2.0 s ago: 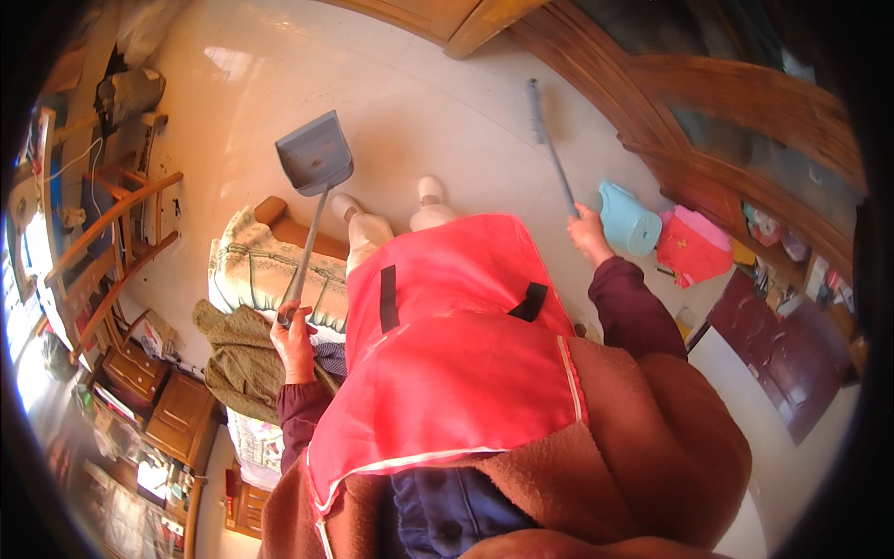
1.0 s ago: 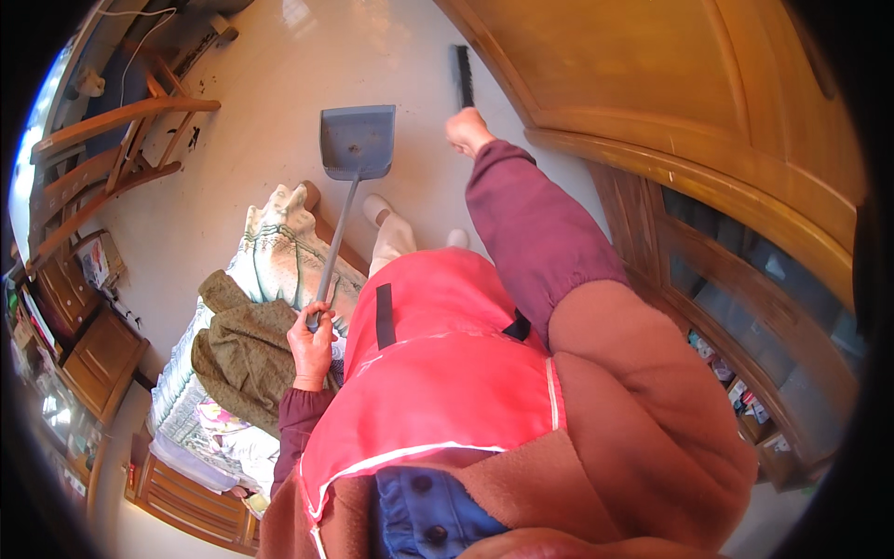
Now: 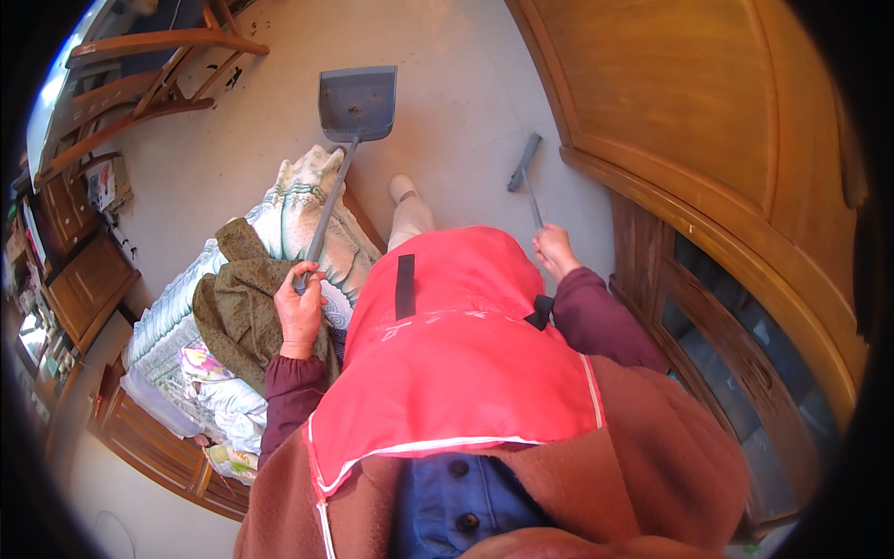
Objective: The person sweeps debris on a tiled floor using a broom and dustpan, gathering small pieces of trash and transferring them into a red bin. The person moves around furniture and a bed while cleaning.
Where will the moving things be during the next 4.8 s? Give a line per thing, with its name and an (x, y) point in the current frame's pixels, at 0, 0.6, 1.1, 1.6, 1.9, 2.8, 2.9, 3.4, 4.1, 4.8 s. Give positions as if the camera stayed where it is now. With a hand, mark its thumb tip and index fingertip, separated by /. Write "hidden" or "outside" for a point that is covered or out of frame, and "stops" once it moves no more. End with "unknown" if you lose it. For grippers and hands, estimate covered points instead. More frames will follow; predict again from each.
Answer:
gray long-handled dustpan: (356, 106) (323, 110) (309, 90) (317, 48) (316, 27) (275, 16) (275, 19) outside (302, 17) (304, 47)
gray broom: (524, 164) (370, 48) outside outside outside outside outside outside outside outside
left hand: (315, 277)/(317, 267) (297, 271)/(299, 264) (296, 252)/(298, 243) (333, 202)/(332, 192) (342, 172)/(339, 162) (317, 118)/(318, 115) (325, 113)/(326, 111) (362, 71)/(359, 69) (410, 73)/(409, 72) (415, 104)/(413, 104)
right hand: (535, 233)/(535, 222) (391, 123)/(398, 105) (515, 91)/(516, 76) outside outside outside outside outside outside outside

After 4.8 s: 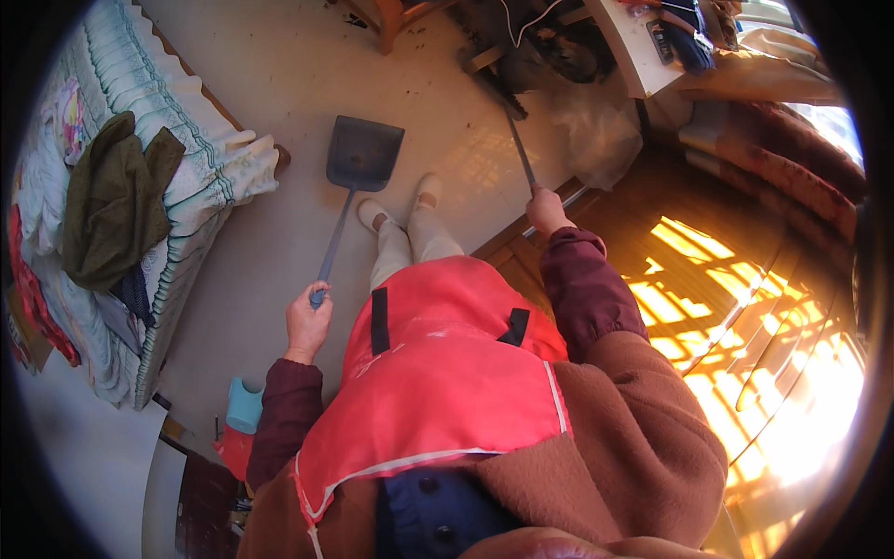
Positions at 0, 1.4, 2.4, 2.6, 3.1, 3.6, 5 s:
gray long-handled dustpan: (363, 155) (328, 170) (340, 170) (341, 171) (329, 170) (320, 175) (322, 171)
gray broom: (500, 94) (421, 87) (467, 41) (435, 38) (396, 51) (400, 41) (409, 89)
left hand: (325, 296)/(325, 291) (315, 297)/(314, 285) (327, 304)/(327, 294) (331, 303)/(331, 294) (330, 302)/(329, 290) (330, 306)/(328, 294) (314, 284)/(313, 272)
right hand: (535, 201)/(533, 188) (499, 208)/(500, 190) (503, 109)/(502, 100) (478, 133)/(480, 122) (501, 168)/(501, 151) (510, 119)/(501, 104) (536, 208)/(532, 184)

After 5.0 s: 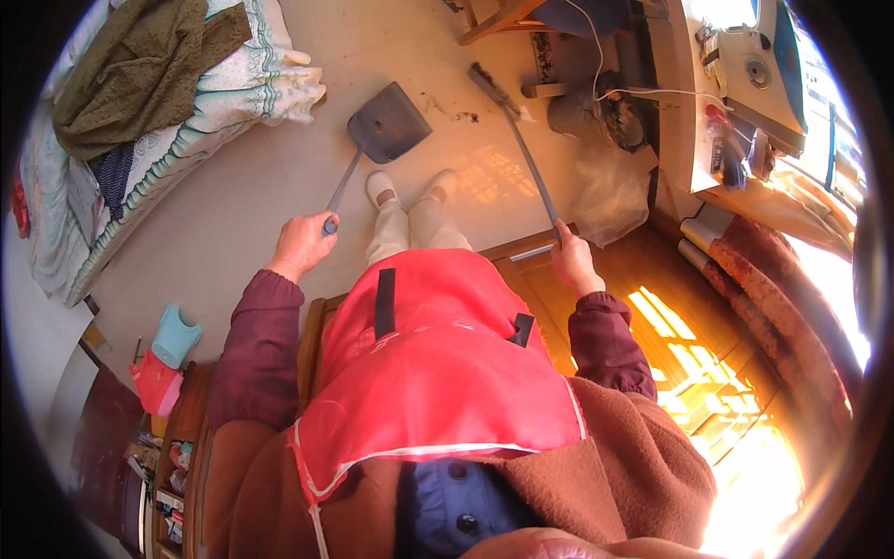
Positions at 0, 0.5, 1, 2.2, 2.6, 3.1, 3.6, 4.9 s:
gray long-handled dustpan: (388, 124) (379, 125) (367, 114) (319, 97) (316, 92) (312, 89) (315, 88) (333, 78)
gray broom: (493, 91) (439, 102) (394, 99) outside outside outside outside outside
left hand: (330, 233)/(333, 221) (332, 196)/(334, 187) (342, 189)/(342, 179) (303, 209)/(306, 198) (310, 214)/(309, 202) (304, 217)/(304, 204) (308, 221)/(309, 205) (323, 227)/(321, 208)
right hand: (558, 244)/(560, 223) (470, 218)/(473, 201) (489, 240)/(489, 219) (381, 91)/(404, 81) (390, 78)/(411, 66) (376, 82)/(380, 78) (394, 52)/(395, 53) (401, 56)/(406, 54)

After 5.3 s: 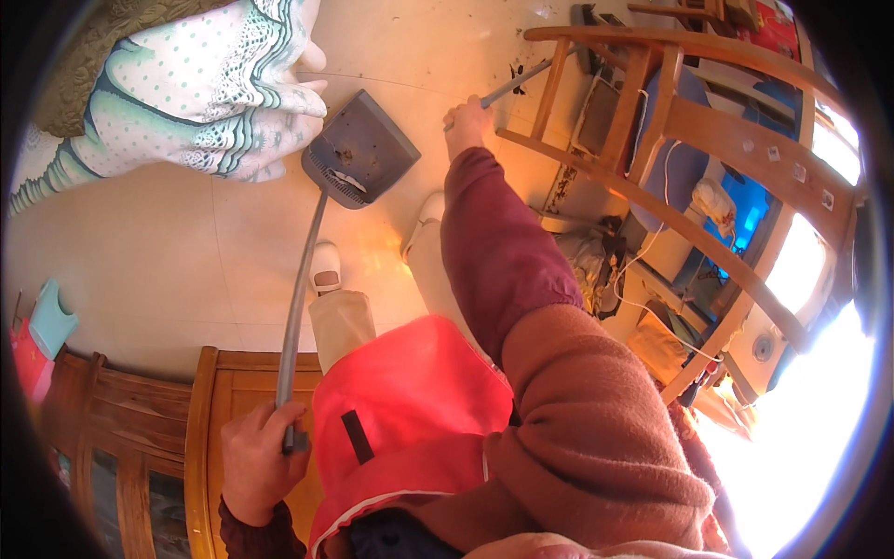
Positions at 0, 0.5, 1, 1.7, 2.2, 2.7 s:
gray long-handled dustpan: (359, 151) (368, 151) (369, 161) (366, 189) (378, 226) (383, 227)
gray broom: (583, 41) (557, 37) (579, 60) (486, 65) (553, 62) (538, 53)
dark scraps of debris: (517, 78) (517, 78) (517, 78) (457, 73) stops
left hand: (296, 433)/(298, 414) (292, 430)/(298, 412) (299, 426)/(301, 413) (298, 414)/(300, 398) (303, 444)/(304, 428) (317, 451)/(315, 433)
right hand: (471, 97)/(474, 100) (485, 177)/(490, 168) (480, 148)/(472, 152) (408, 277)/(395, 287) (469, 279)/(451, 287) (490, 297)/(469, 308)

